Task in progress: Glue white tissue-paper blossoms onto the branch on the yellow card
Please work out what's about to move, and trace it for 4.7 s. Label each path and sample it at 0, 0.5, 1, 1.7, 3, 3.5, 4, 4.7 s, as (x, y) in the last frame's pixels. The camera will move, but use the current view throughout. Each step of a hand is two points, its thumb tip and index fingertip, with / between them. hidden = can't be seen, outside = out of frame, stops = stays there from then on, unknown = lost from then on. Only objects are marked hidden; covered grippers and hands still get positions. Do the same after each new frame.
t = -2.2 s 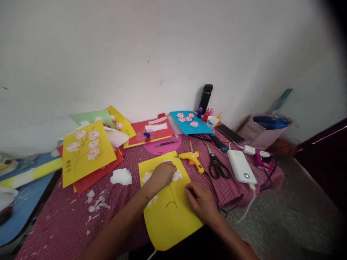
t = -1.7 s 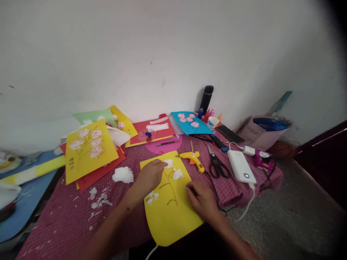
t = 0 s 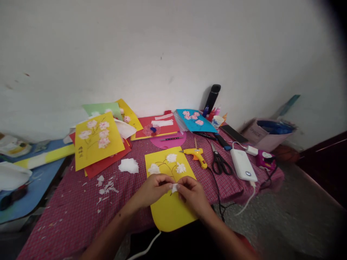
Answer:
left hand: (173, 186)/(176, 187) (168, 190)/(172, 183) (173, 185)/(173, 184) (175, 185)/(174, 186) (168, 172)/(171, 173) (173, 166)/(176, 167) stops
right hand: (176, 184)/(179, 187) (176, 182)/(179, 185) (174, 186)/(175, 184) (176, 189)/(177, 186) (192, 181)/(191, 181) (190, 184)/(188, 185) stops

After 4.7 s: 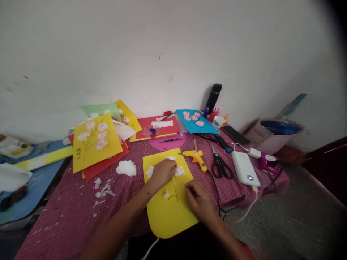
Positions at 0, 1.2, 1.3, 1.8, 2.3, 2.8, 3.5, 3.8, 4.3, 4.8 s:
left hand: (174, 168)/(176, 169) (165, 193)/(165, 196) (164, 188)/(163, 192) (168, 170)/(167, 172) (172, 170)/(170, 172) stops

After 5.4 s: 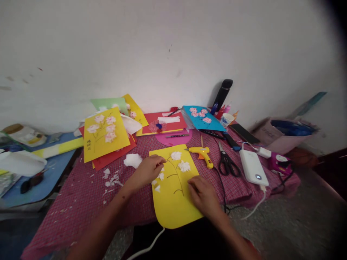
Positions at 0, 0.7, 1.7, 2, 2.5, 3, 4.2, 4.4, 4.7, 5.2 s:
small white tissue-paper piece: (161, 176) hidden (161, 176) (162, 178) (164, 177) (172, 182) (176, 181) (175, 182) (174, 183) (173, 185)
left hand: (163, 164)/(166, 165) (178, 165)/(176, 169) (158, 175)/(163, 176) (161, 178)/(162, 180) (162, 174)/(161, 174) (171, 180)/(169, 181) (173, 186)/(170, 187) (172, 187)/(170, 187) (173, 187)/(171, 187) (174, 186)/(174, 183)
right hand: (191, 185)/(188, 186) (192, 185)/(188, 185) (192, 185)/(189, 185) (191, 185)/(189, 185) (192, 185)/(189, 184) (175, 186)/(173, 186) (180, 179)/(179, 185) (179, 179)/(178, 184) (176, 183)/(175, 187) (176, 187)/(173, 188)

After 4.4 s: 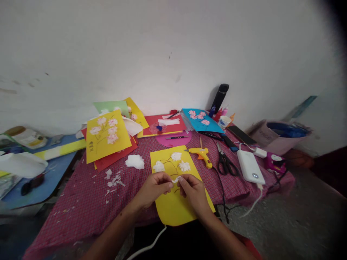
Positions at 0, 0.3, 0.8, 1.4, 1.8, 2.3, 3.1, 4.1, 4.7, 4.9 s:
small white tissue-paper piece: (176, 180) (175, 182) (174, 184) (176, 184) (176, 186) (176, 189) (178, 181) hidden hidden hidden
left hand: (174, 185)/(171, 185) (174, 185)/(173, 185) (175, 185)/(175, 182) (177, 184)/(174, 185) (176, 191)/(178, 193) (176, 190)/(177, 189) (175, 182)/(177, 182) (176, 170)/(177, 173) stops
right hand: (180, 177)/(179, 183) (177, 181)/(176, 185) (177, 185)/(174, 187) (177, 187)/(176, 189) (179, 192)/(178, 195) (179, 189)/(177, 191) (183, 185)/(180, 182) (191, 182)/(188, 182) stops

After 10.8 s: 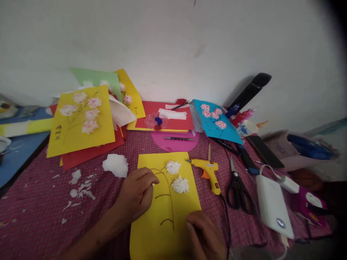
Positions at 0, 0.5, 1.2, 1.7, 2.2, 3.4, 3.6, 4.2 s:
left hand: (148, 182)/(159, 183) (167, 204)/(172, 204) (168, 210)/(174, 208) (170, 212)/(174, 208) (170, 199)/(174, 198) (175, 198)/(175, 197) (175, 194)/(179, 189) (172, 196)/(172, 196)

